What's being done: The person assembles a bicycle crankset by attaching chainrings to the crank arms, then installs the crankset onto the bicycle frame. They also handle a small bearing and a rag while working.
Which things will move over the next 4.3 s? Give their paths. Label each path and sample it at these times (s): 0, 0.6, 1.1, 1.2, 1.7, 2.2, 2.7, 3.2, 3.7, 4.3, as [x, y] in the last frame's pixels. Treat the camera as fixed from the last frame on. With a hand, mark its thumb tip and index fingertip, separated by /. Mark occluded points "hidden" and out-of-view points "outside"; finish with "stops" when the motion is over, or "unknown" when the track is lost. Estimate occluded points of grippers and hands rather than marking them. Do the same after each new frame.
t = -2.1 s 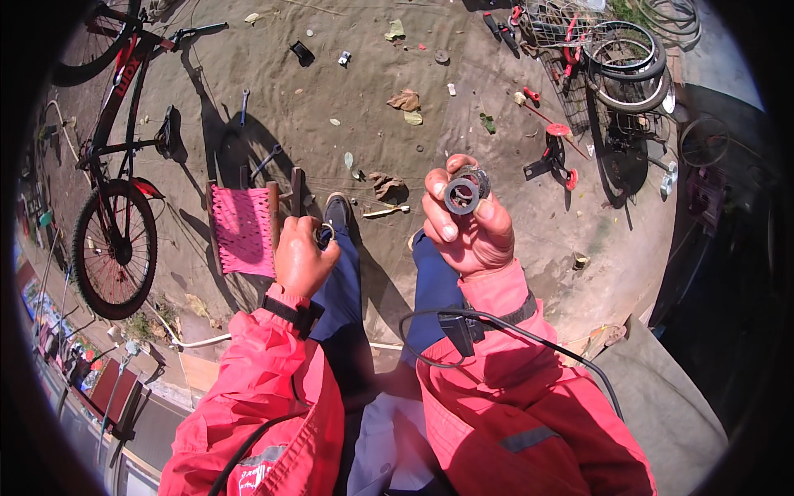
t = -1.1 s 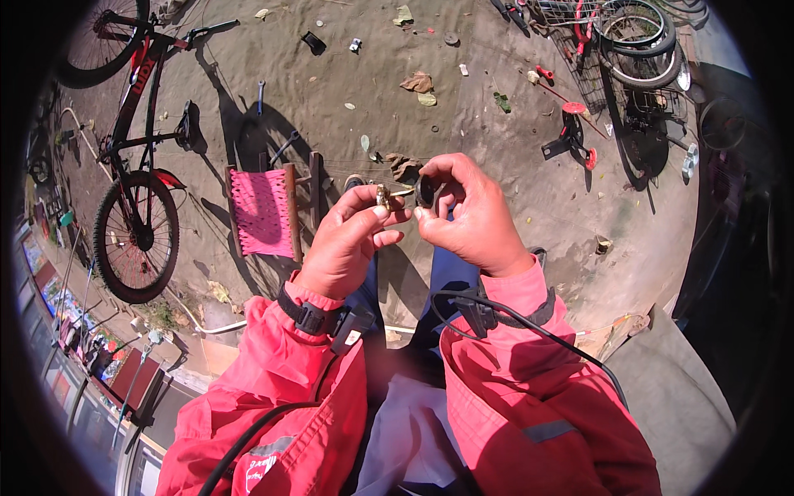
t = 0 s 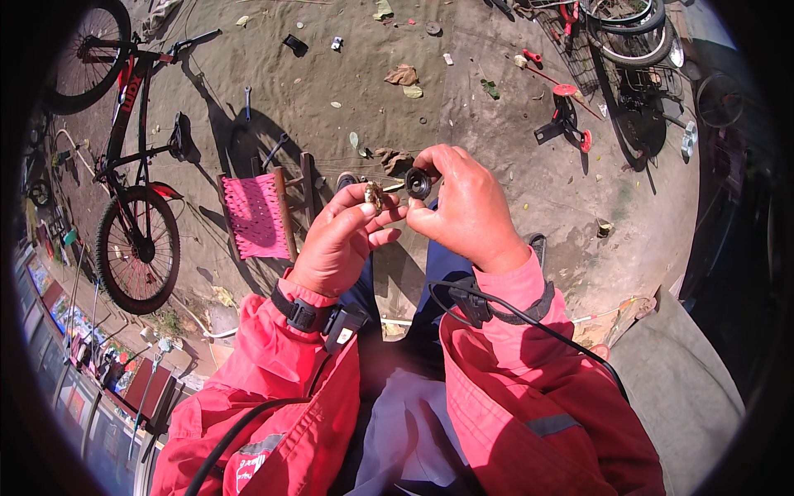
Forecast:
black metal bearing cup: [418, 184] [427, 184] [438, 189] [439, 191] [442, 193] [445, 195] [449, 201] [452, 206] [451, 207] [445, 204]
small caged ball bearing ring: [373, 196] [376, 196] [384, 201] [385, 203] [384, 202] [384, 204] [388, 209] [392, 217] [392, 220] [381, 218]
left hand: [367, 202]/[376, 187] [370, 204]/[377, 188] [379, 210]/[385, 194] [380, 211]/[386, 196] [377, 212]/[386, 198] [376, 214]/[388, 201] [382, 220]/[393, 206] [387, 226]/[393, 210] [385, 228]/[394, 212] [373, 226]/[383, 212]
right hand: [415, 200]/[424, 162] [428, 200]/[436, 165] [439, 205]/[446, 172] [440, 207]/[447, 174] [443, 207]/[451, 175] [445, 209]/[454, 178] [450, 214]/[458, 183] [451, 220]/[461, 189] [451, 220]/[461, 190] [442, 219]/[452, 188]

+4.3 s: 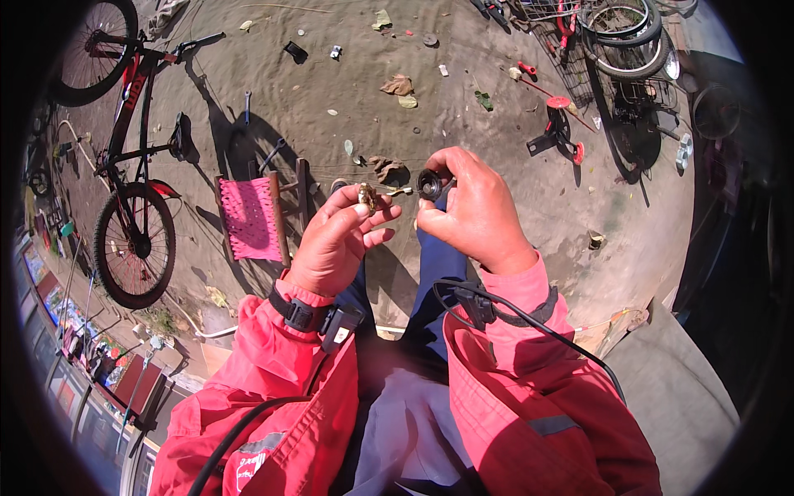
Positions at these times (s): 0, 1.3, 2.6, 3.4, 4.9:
black metal bearing cup: [429, 185] [163, 166] [167, 26] [228, 76] hidden
small caged ball bearing ring: [367, 197] [167, 235] [80, 151] [150, 149] [139, 147]
left hand: [359, 205]/[370, 192] [162, 243]/[169, 229] [76, 155]/[83, 148] [148, 151]/[152, 146] [136, 152]/[142, 142]
right hand: [427, 200]/[437, 170] [152, 178]/[170, 149] [159, 27]/[172, 25] [222, 81]/[231, 75] [148, 147]/[136, 136]

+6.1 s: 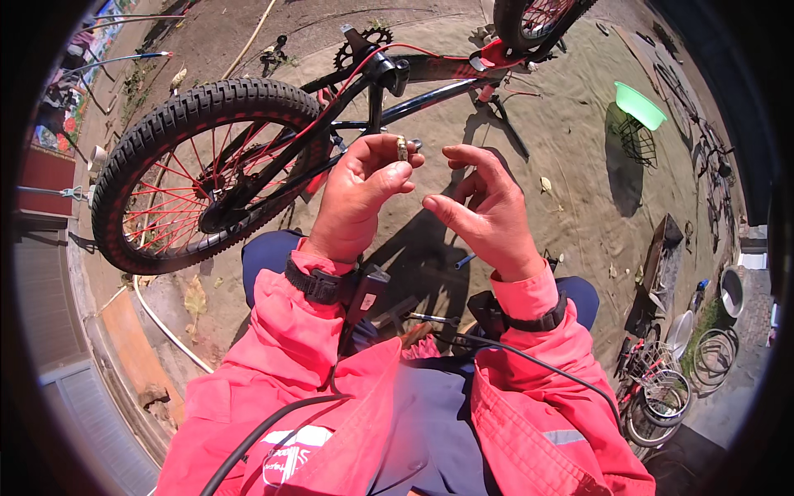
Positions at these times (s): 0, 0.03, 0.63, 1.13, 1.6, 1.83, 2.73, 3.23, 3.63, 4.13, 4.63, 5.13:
small caged ball bearing ring: [403, 149] [401, 143] [394, 66] [392, 68] [389, 75] [386, 81] hidden hidden hidden hidden hidden hidden
black one-piece crank with chainring: [382, 68] [382, 68] [382, 68] [382, 68] [382, 68] [382, 68] [382, 68] [381, 80] [384, 81] [393, 83] [404, 82] [382, 64]
left hand: [403, 162]/[405, 142] [401, 157]/[399, 136] [404, 79]/[384, 54] [400, 78]/[379, 54] [399, 87]/[378, 66] [398, 95]/[378, 78] [391, 105]/[374, 83] [381, 95]/[364, 84] [375, 102]/[356, 90] [384, 97]/[388, 101] [381, 95]/[386, 95] [380, 89]/[386, 96]
right hand: [428, 204]/[447, 151] [430, 204]/[449, 151] [480, 224]/[495, 184] [478, 227]/[493, 186] [472, 225]/[486, 187] [468, 224]/[480, 186] [405, 110]/[404, 106] [393, 90]/[388, 90] [391, 89]/[386, 89] [397, 84]/[393, 84] [405, 80]/[401, 83] [401, 74]/[401, 77]

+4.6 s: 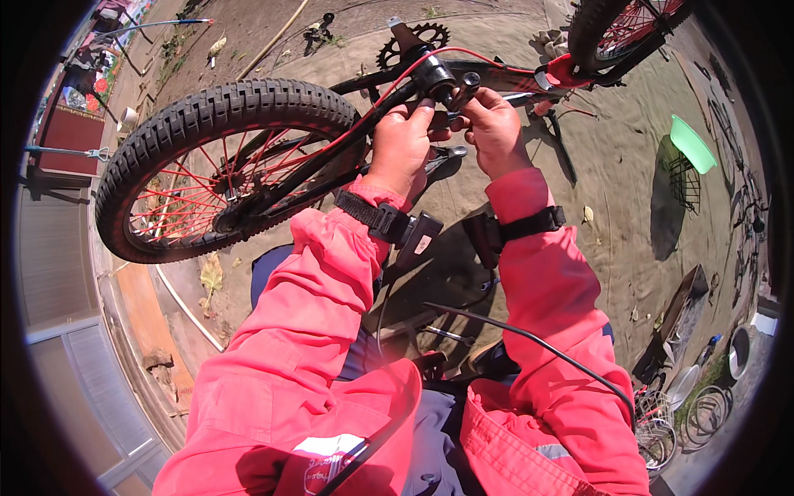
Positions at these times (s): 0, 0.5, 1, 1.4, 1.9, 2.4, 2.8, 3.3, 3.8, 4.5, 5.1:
black one-piece crank with chainring: [459, 97] [434, 71] [423, 68] [439, 80] [444, 82] [449, 82] [450, 83] [453, 88] stops
right hand: [460, 90]/[455, 92] [456, 83]/[455, 85] [419, 55]/[426, 41] [451, 57]/[450, 47] [464, 57]/[460, 49] [472, 53]/[464, 47] [474, 59]/[464, 49] [474, 67]/[466, 56] [482, 70]/[471, 60] [470, 69]/[466, 58] [466, 71]/[462, 59]

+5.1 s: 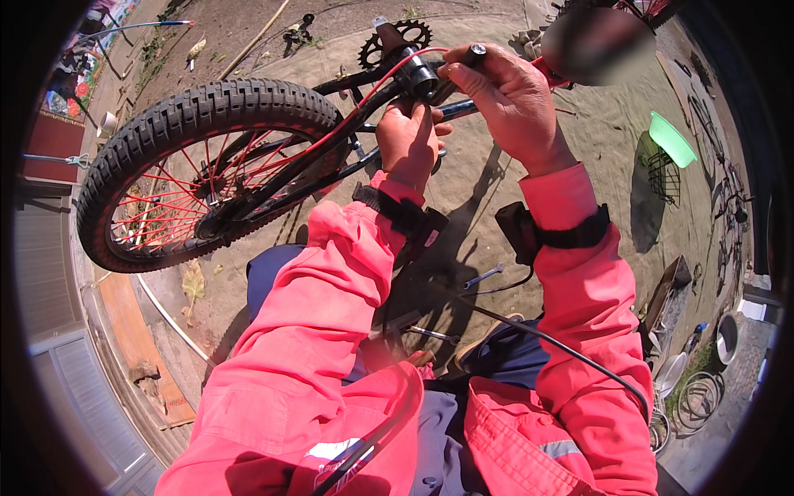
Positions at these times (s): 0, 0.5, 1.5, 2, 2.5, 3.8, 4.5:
left hand: [424, 98]/[428, 105] [414, 110]/[426, 104] [417, 115]/[419, 101] [417, 103]/[419, 101] [417, 105]/[416, 103] [421, 94]/[432, 98] [418, 92]/[428, 96]
right hand: [451, 71]/[447, 59] [457, 73]/[453, 59] [457, 76]/[453, 62] [457, 77]/[453, 63] [455, 76]/[453, 61] [463, 79]/[459, 62] [468, 85]/[460, 72]

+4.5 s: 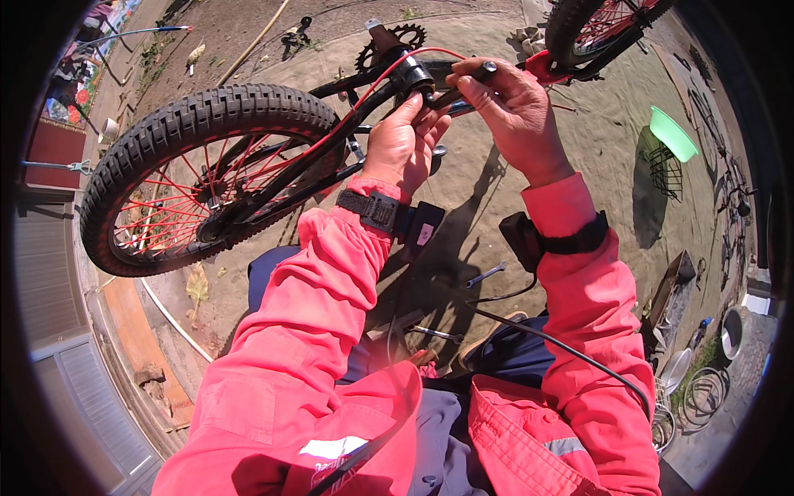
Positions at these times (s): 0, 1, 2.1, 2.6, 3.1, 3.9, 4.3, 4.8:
black one-piece crank with chainring: [449, 97] [443, 93] [455, 90] [453, 93] [437, 90] [432, 81] [422, 83] [411, 96]
left hand: [414, 92]/[424, 95] [411, 99]/[422, 91] [417, 102]/[422, 99] [416, 99]/[421, 100] [415, 100]/[422, 100] [444, 91]/[442, 71] [433, 100]/[432, 82] [420, 111]/[420, 90]
right hand: [462, 83]/[454, 71] [447, 80]/[445, 64] [461, 98]/[455, 75] [439, 98]/[433, 83] [433, 94]/[431, 86] [425, 95]/[424, 90] [418, 96]/[416, 93] [419, 98]/[415, 94]

